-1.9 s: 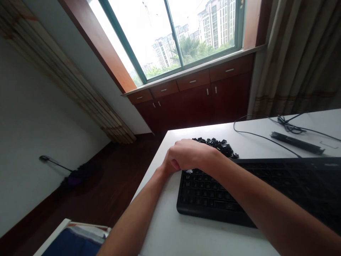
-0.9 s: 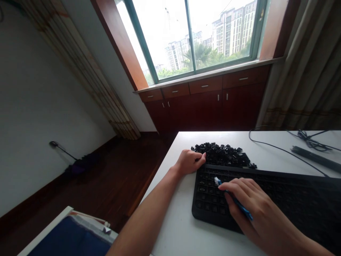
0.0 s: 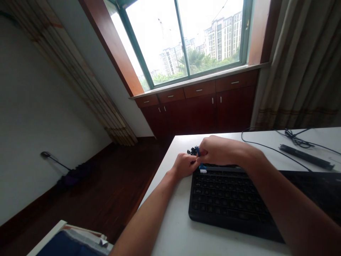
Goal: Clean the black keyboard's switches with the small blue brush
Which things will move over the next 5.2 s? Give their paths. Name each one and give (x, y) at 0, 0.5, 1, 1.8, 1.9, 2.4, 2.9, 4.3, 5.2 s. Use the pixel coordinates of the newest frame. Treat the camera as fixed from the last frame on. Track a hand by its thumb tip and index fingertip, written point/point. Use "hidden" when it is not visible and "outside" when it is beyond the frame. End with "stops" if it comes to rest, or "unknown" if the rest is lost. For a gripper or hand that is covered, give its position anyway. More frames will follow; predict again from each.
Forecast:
small blue brush: (200, 161) (200, 160) (196, 159) (206, 164) (206, 160) (202, 161) (206, 161) (210, 163) (218, 163)
right hand: (201, 159)/(206, 162) (203, 162)/(205, 163) (199, 164)/(200, 165) (206, 165)/(208, 164) (207, 163)/(209, 162) (205, 165)/(206, 164) (208, 164)/(212, 165) (210, 164)/(216, 165) (219, 165)/(220, 165)

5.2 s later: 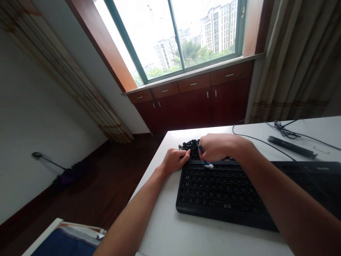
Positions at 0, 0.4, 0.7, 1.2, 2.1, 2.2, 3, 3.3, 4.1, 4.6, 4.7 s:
small blue brush: (205, 157) (200, 157) (203, 146) (206, 145) (208, 156) (206, 157) (203, 157) (204, 157) (209, 157) (214, 160) (212, 161)
right hand: (204, 159)/(206, 159) (200, 157)/(206, 158) (202, 150)/(208, 151) (207, 150)/(210, 150) (206, 157)/(211, 156) (205, 158)/(210, 157) (204, 159)/(208, 159) (204, 157)/(208, 157) (212, 155)/(208, 152) (218, 158)/(220, 158) (216, 159)/(219, 160)

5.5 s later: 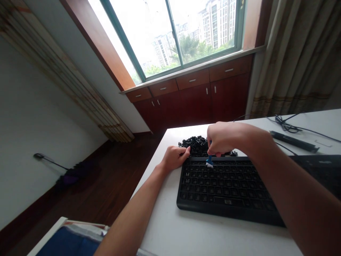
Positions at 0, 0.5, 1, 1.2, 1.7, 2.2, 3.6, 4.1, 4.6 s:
small blue brush: (209, 157) (207, 155) (200, 158) (202, 160) (203, 159) (203, 159) (200, 156) (198, 155) (189, 157)
right hand: (215, 154)/(217, 156) (208, 154)/(209, 153) (205, 157)/(205, 158) (209, 156)/(211, 158) unknown

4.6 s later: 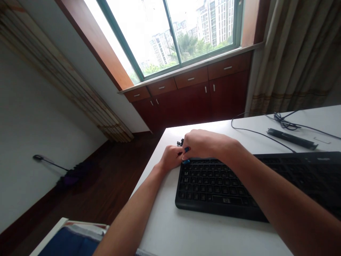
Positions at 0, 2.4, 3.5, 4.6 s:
small blue brush: (187, 156) (186, 161) (199, 160) (201, 156)
left hand: (187, 153)/(179, 160) (184, 154)/(184, 159) (188, 151)/(185, 158) (187, 150)/(179, 160)
right hand: (184, 159)/(188, 153) (169, 142)/(177, 158) (183, 145)/(197, 160) (194, 150)/(200, 144)

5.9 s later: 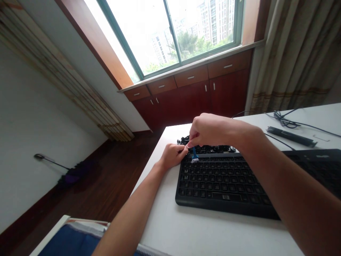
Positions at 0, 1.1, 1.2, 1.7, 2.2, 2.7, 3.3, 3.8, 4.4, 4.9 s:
small blue brush: (194, 152) (200, 151) (201, 152) (198, 152) (195, 153) (200, 149) (201, 153) (201, 153) (203, 156) (205, 152)
right hand: (190, 146)/(194, 144) (205, 143)/(203, 141) (209, 145)/(206, 143) (206, 145)/(201, 143) (203, 148)/(198, 144) (210, 143)/(206, 143) (210, 146)/(205, 144) (209, 145)/(206, 144) (207, 151)/(204, 148) (205, 146)/(203, 144)

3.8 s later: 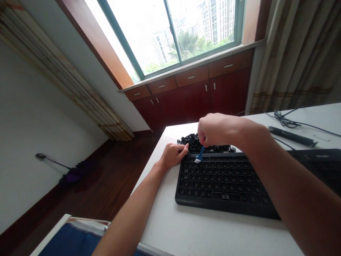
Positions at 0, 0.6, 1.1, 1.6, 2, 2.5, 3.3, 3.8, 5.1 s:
small blue brush: (201, 152) (204, 155) (205, 151) (197, 154) (204, 152) (205, 156) (205, 154) (210, 150) (210, 152)
right hand: (210, 145)/(206, 143) (207, 150)/(204, 148) (205, 145)/(204, 143) (191, 152)/(199, 153) (203, 147)/(203, 153) (207, 155)/(203, 156) (208, 155)/(202, 151) (210, 153)/(205, 150) (209, 156)/(203, 152)

